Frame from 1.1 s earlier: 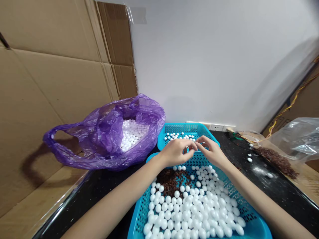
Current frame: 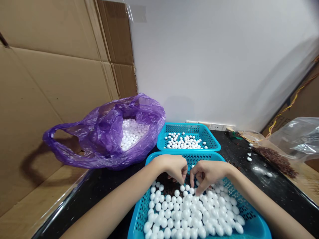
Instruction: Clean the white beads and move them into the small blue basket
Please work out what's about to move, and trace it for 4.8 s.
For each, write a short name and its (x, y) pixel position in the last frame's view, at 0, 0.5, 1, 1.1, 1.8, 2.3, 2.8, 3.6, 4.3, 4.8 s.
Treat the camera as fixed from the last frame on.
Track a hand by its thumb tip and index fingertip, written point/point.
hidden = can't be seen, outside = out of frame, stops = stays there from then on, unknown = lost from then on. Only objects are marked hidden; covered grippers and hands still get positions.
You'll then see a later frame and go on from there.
white bead: hidden hidden (199, 186) (206, 172) (202, 146) (201, 147) (200, 148) (198, 143) (201, 135) hidden
left hand: (181, 184)/(182, 185) (184, 183)/(186, 184) (189, 188)/(192, 187) (194, 190)/(195, 189) (197, 149)/(196, 149) (198, 149)/(196, 149) (199, 150)/(195, 148) (196, 143)/(192, 142) (192, 136)/(189, 139) (186, 180)/(181, 183)
right hand: (199, 199)/(193, 189) (195, 188)/(193, 188) (204, 192)/(198, 186) (207, 176)/(201, 172) (203, 148)/(202, 145) (203, 149)/(201, 145) (201, 151)/(200, 147) (200, 144)/(196, 141) (203, 134)/(203, 134) (198, 140)/(196, 137)

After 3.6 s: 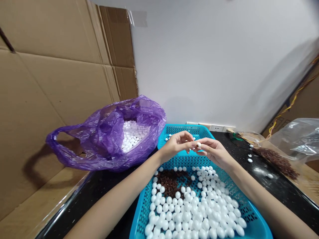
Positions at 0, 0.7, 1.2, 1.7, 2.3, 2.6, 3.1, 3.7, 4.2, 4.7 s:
white bead: (199, 145) (202, 137) hidden hidden hidden hidden hidden hidden hidden hidden
left hand: (196, 144)/(193, 144) (193, 137)/(189, 140) (187, 182)/(182, 185) (183, 191)/(174, 187) (183, 193)/(174, 181) (179, 186)/(180, 183) (186, 182)/(181, 180) (187, 183)/(186, 184) (192, 192)/(194, 193) (195, 192)/(197, 187)
right hand: (200, 146)/(196, 143) (203, 136)/(203, 136) (199, 142)/(196, 139) (194, 154)/(193, 152) (193, 157)/(192, 157) (193, 157)/(193, 157) (194, 155)/(193, 155) (193, 155)/(193, 156) (200, 184)/(195, 183) (200, 191)/(199, 186)

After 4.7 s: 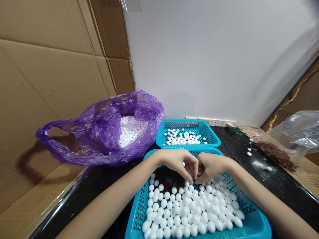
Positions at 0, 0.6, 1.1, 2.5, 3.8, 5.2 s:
white bead: hidden hidden (195, 147) (197, 137) (193, 139) (192, 140)
left hand: (193, 186)/(196, 181) (200, 161)/(201, 160) (197, 144)/(198, 138) (194, 140)/(195, 136) (191, 138)/(190, 132) (192, 140)/(189, 136)
right hand: (198, 184)/(198, 180) (193, 169)/(189, 166) (195, 152)/(195, 145) (196, 139)/(198, 136) (195, 143)/(194, 138) (195, 144)/(193, 139)

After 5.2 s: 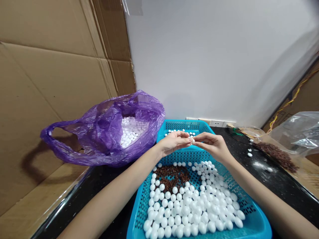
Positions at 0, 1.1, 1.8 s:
left hand: (193, 141)/(189, 137) (193, 138)/(194, 134) (211, 147)/(205, 173)
right hand: (195, 144)/(194, 140) (196, 140)/(193, 139) (196, 141)/(194, 133)

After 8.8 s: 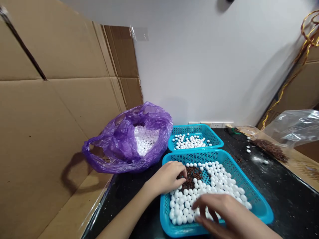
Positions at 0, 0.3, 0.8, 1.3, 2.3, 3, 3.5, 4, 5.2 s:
white bead: hidden hidden hidden (191, 174) (191, 157) (191, 160) (191, 159) (191, 160) (190, 163)
left hand: (185, 180)/(185, 179) (184, 179)/(184, 179) (184, 180)/(184, 182) (184, 181)/(185, 183) (191, 173)/(190, 173) (190, 166)/(187, 163) (190, 167)/(187, 162) (190, 167)/(188, 164) (189, 166)/(184, 168)
right hand: (198, 224)/(190, 220) (192, 197)/(184, 193) (194, 196)/(188, 195) (194, 175)/(190, 174) (191, 156)/(191, 156) (192, 159)/(191, 160) (192, 158)/(190, 159) (192, 158)/(189, 161) (191, 162)/(189, 164)

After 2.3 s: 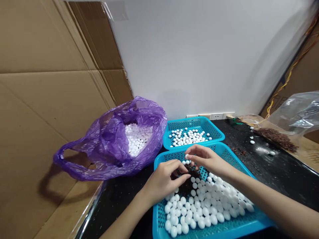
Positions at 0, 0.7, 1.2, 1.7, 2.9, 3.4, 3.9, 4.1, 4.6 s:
white bead: (187, 157) (186, 161) (187, 160) (187, 161) (186, 164) (185, 164) (189, 159) (188, 160) hidden
left hand: (188, 176)/(187, 175) (186, 168)/(183, 165) (186, 169)/(183, 163) (186, 169)/(184, 166) (185, 168)/(179, 170) (185, 167)/(179, 168) (189, 175)/(184, 175) stops
right hand: (187, 157)/(187, 156) (187, 160)/(187, 160) (188, 159)/(186, 160) (187, 160)/(185, 162) (186, 164)/(185, 166) (184, 165)/(185, 167) (189, 157)/(189, 160) (189, 158)/(189, 161) (195, 147)/(192, 144)

